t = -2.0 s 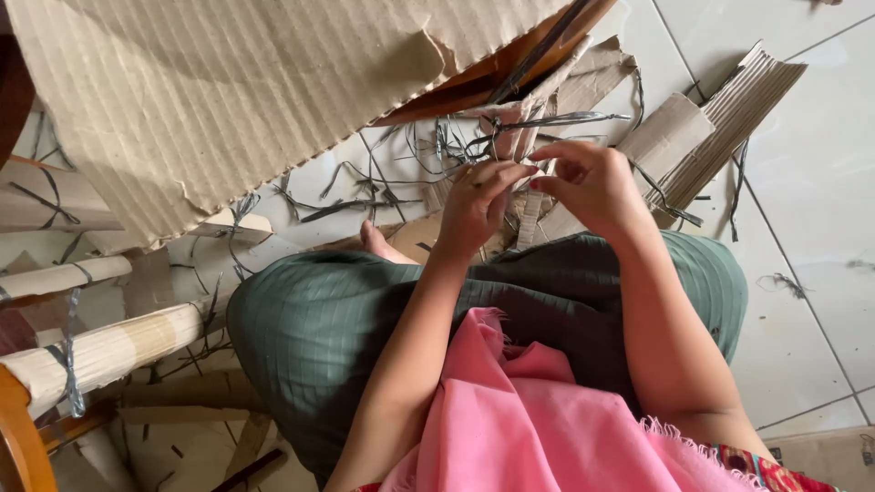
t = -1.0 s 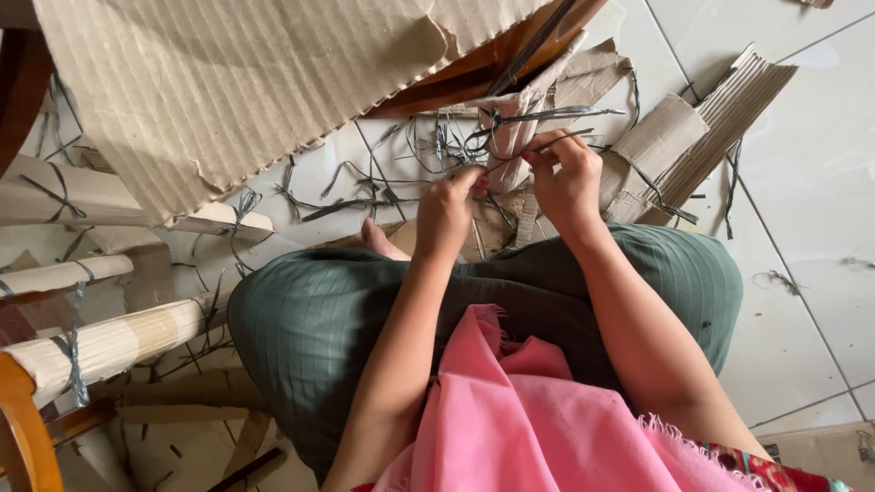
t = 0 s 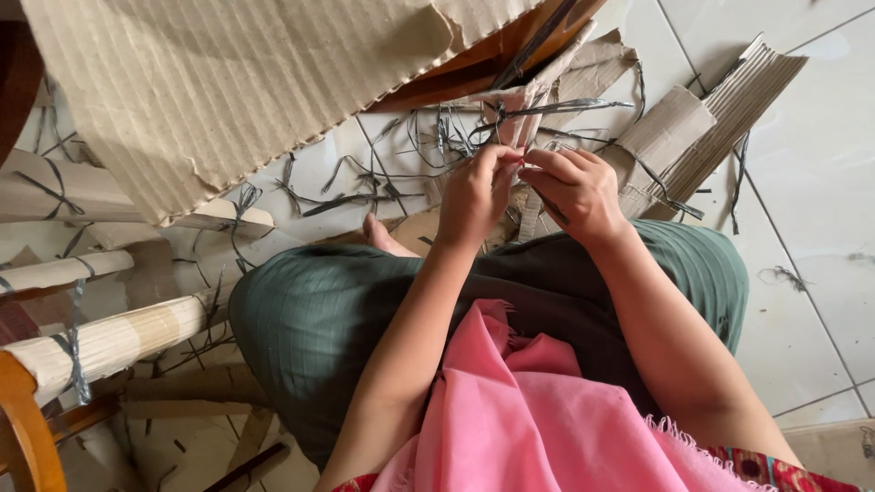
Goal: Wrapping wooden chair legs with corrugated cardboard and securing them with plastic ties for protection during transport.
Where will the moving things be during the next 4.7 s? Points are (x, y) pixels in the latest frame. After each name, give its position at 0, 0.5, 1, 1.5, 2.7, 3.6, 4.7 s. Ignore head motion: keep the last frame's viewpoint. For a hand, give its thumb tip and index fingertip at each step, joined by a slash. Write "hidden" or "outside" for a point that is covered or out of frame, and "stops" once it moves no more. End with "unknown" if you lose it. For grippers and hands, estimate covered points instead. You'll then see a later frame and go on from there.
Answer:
dark gray plastic tie: (524, 160) (520, 157) (514, 157) (506, 159) (505, 157) (508, 164) (517, 153)
left hand: (517, 164)/(516, 160) (528, 169)/(507, 162) (518, 161)/(466, 143) (502, 175)/(440, 112) (498, 169)/(434, 133) (500, 168)/(470, 161) (577, 203)/(574, 192)
right hand: (533, 180)/(526, 180) (530, 149)/(530, 154) (529, 153)/(523, 162) (524, 161)/(513, 166) (519, 166)/(517, 162) (522, 165)/(527, 161) (608, 177)/(621, 167)

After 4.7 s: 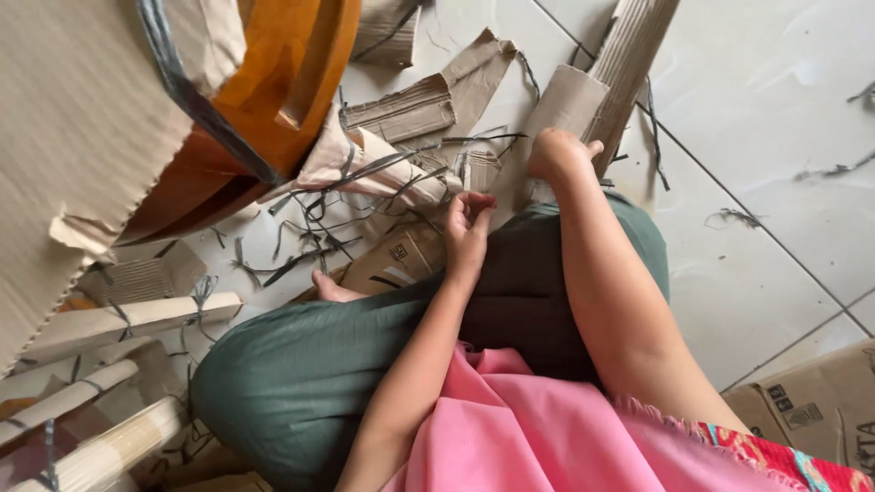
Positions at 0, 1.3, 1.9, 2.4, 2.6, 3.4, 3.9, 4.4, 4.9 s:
dark gray plastic tie: hidden (422, 226) (438, 205) (432, 210) (433, 210) (424, 210) (420, 213) (436, 218) (423, 200)
left hand: (491, 209)/(484, 200) (403, 227)/(402, 221) (424, 227)/(433, 216) (423, 215)/(440, 208) (425, 218)/(434, 215) (416, 223)/(424, 227) (417, 232)/(423, 239) (425, 234)/(428, 235) (398, 211)/(391, 217)
right hand: (530, 167)/(544, 151) (450, 173)/(450, 164) (462, 213)/(460, 218) (432, 211)/(436, 207) (441, 203)/(435, 202) (435, 204)/(434, 199) (419, 219)/(430, 216) (437, 199)/(434, 215) (451, 181)/(455, 200)

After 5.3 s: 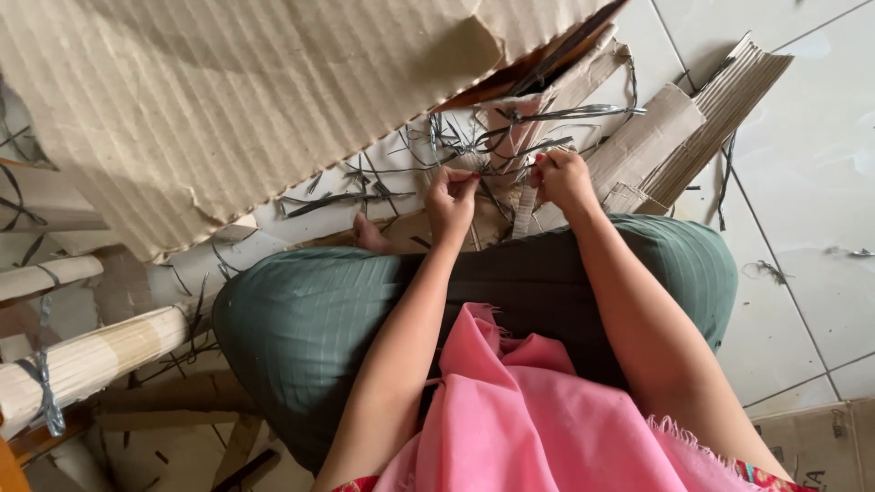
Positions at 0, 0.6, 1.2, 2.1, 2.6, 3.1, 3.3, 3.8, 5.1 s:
left hand: (475, 176)/(467, 179) (505, 179)/(497, 178) (507, 181)/(512, 180) (514, 193)/(509, 176) (505, 192)/(502, 182) (508, 177)/(503, 175) (509, 175)/(502, 175) (505, 176)/(501, 178) (499, 181)/(497, 178)
right hand: (539, 157)/(531, 168) (525, 168)/(523, 161) (524, 172)/(522, 171) (511, 192)/(514, 186) (507, 194)/(514, 185) (501, 185)/(511, 179) (512, 179)/(513, 178) (510, 181)/(509, 175) (504, 180)/(504, 183)

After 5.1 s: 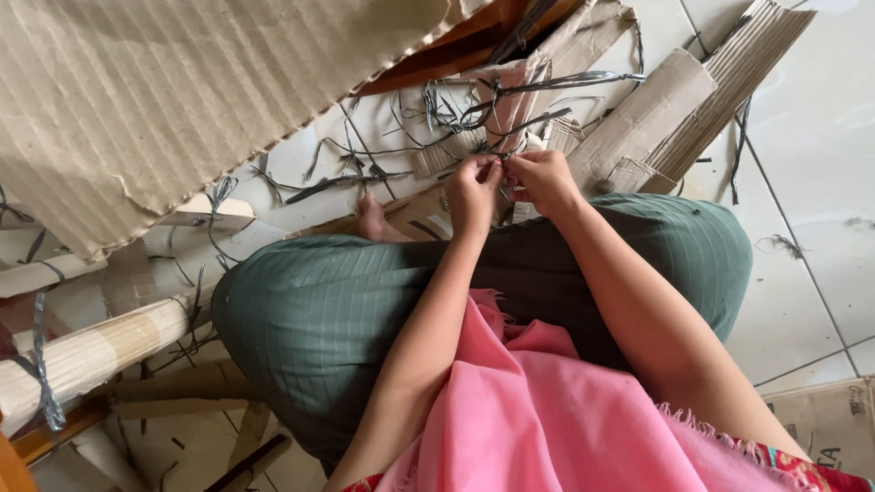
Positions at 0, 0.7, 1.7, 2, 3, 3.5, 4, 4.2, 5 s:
bundle of corrugated cardboard strips: (686, 107) (686, 107) (686, 107) (686, 107) (686, 107) (686, 107) (700, 98) (691, 98) (706, 95)
dark gray plastic tie: (500, 157) (505, 159) (507, 153) (511, 143) stops
left hand: (498, 163)/(495, 161) (504, 167)/(498, 162) (492, 157)/(491, 161) (511, 184)/(507, 188) (723, 167)/(778, 112) (713, 163)/(722, 166) (657, 126)/(636, 75) (655, 134)/(636, 85) (679, 143)/(687, 126)
right hand: (504, 162)/(504, 165) (509, 169)/(509, 165) (538, 147)/(535, 140) (540, 180)/(545, 171) (724, 165)/(735, 162) (783, 201)/(773, 202) (693, 80)/(717, 77) (692, 59)/(716, 72) (655, 77)/(711, 55)

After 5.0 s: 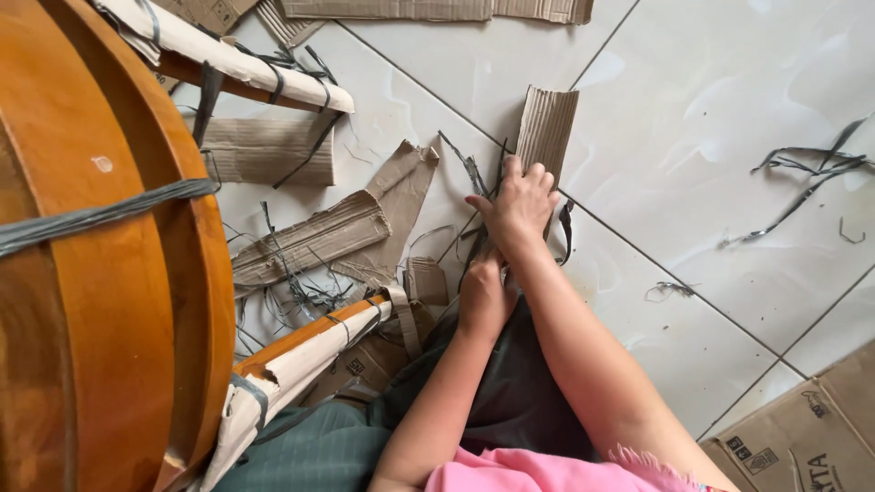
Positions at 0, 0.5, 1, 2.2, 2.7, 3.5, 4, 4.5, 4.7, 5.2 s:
bundle of corrugated cardboard strips: (526, 198) (504, 211) (463, 235) (543, 291) (513, 315) outside outside outside outside outside
left hand: (511, 268)/(512, 249) (500, 290)/(497, 269) (462, 389)/(464, 369) (453, 338)/(452, 325) (405, 403)/(405, 381) outside/(278, 475) outside outside outside outside
right hand: (473, 204)/(511, 169) (482, 206)/(482, 207) (442, 263)/(443, 263) (503, 376)/(509, 381) (474, 399)/(478, 381) outside outside outside outside outside

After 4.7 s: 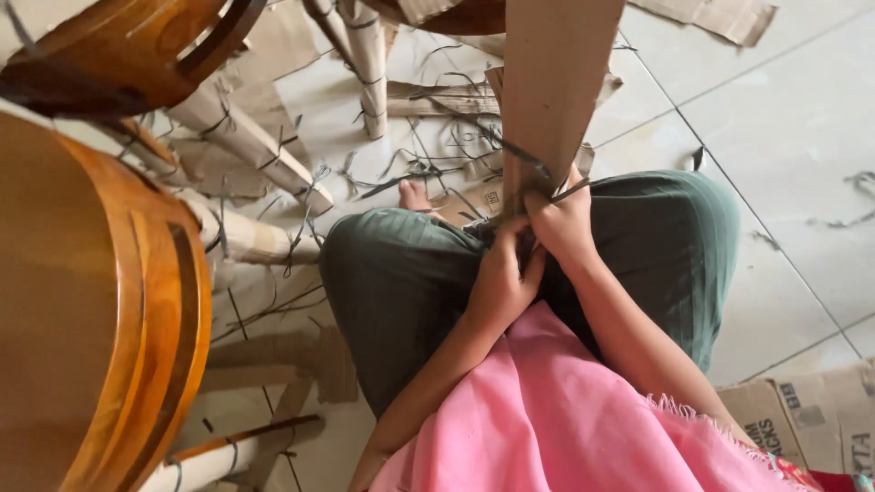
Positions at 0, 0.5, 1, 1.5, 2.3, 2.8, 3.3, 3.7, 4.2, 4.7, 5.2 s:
bundle of corrugated cardboard strips: (547, 137) (571, 161) (548, 153) (572, 161) (612, 209) (575, 185) (584, 153) (628, 165) (670, 184) (737, 218) (816, 266)
left hand: (546, 248)/(532, 216) (558, 216)/(556, 211) (530, 225)/(535, 209) (547, 229)/(542, 199) (572, 262)/(598, 247) (524, 223)/(539, 208) (532, 190)/(540, 182) (561, 189)/(558, 185) (594, 214)/(590, 209) (653, 254)/(652, 247) (728, 290)/(735, 289)
right hand: (536, 201)/(537, 173) (556, 197)/(558, 189) (536, 192)/(537, 199) (547, 202)/(551, 193) (555, 255)/(566, 229) (531, 218)/(536, 210) (536, 199)/(543, 191) (557, 212)/(570, 203) (597, 225)/(604, 217) (660, 240)/(664, 242) (720, 275)/(722, 281)

